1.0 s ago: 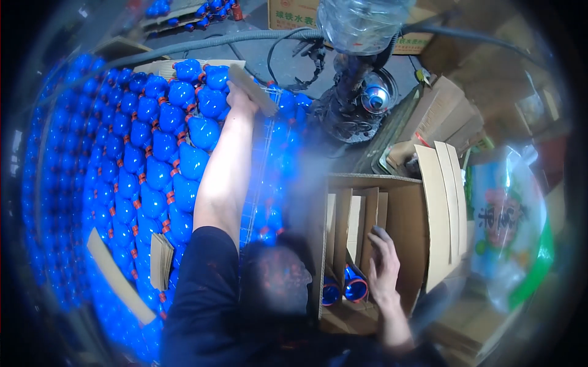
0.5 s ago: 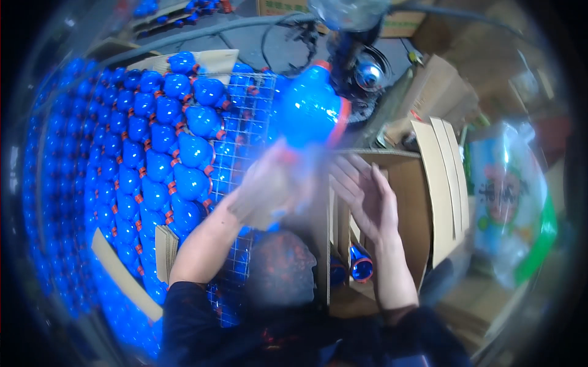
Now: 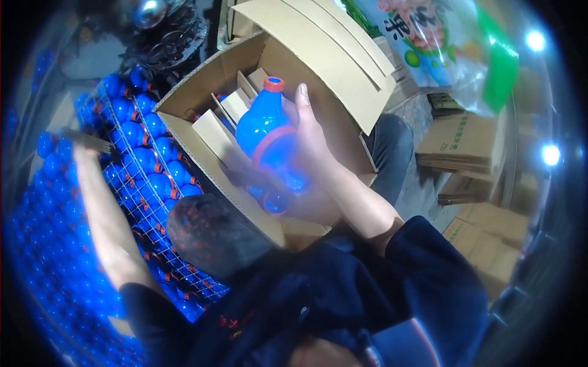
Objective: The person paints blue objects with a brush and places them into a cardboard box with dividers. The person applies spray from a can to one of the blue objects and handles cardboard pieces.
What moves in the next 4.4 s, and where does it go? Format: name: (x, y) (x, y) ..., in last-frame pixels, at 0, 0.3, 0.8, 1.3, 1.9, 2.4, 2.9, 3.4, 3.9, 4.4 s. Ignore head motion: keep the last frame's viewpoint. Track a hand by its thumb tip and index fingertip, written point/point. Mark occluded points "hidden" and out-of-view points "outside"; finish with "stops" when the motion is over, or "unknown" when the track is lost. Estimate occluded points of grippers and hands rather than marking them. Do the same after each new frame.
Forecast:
blue valve housing with red rims: (268, 136) (275, 148) (297, 204) (298, 235) (273, 277) (294, 260) (294, 270) (241, 281) (273, 265) (296, 248)
blue valve housing with red rims: (55, 146) (55, 165) (142, 233) (152, 288) (188, 347) (176, 312) (217, 326) (147, 331) (148, 280) (193, 227)
stack of small cardboard pieces: (89, 141) (92, 215) (183, 256) (208, 309) (245, 332) (239, 301) (269, 285) (213, 307) (212, 290) (225, 263)
left hand: (74, 133)/(83, 127) (61, 187)/(68, 176) (159, 234)/(165, 230) (175, 285)/(188, 290) (196, 302)/(220, 283) (207, 280)/(205, 243) (224, 264)/(247, 242) (177, 274)/(179, 248) (200, 250)/(197, 226) (221, 214)/(228, 186)
right hand: (302, 84)/(259, 98) (312, 99)/(265, 113) (346, 136)/(274, 166) (305, 167)/(258, 220) (229, 277)/(218, 258) (304, 237)/(263, 239) (357, 252)/(300, 214) (292, 290)/(278, 239) (324, 277)/(304, 229) (335, 264)/(327, 217)

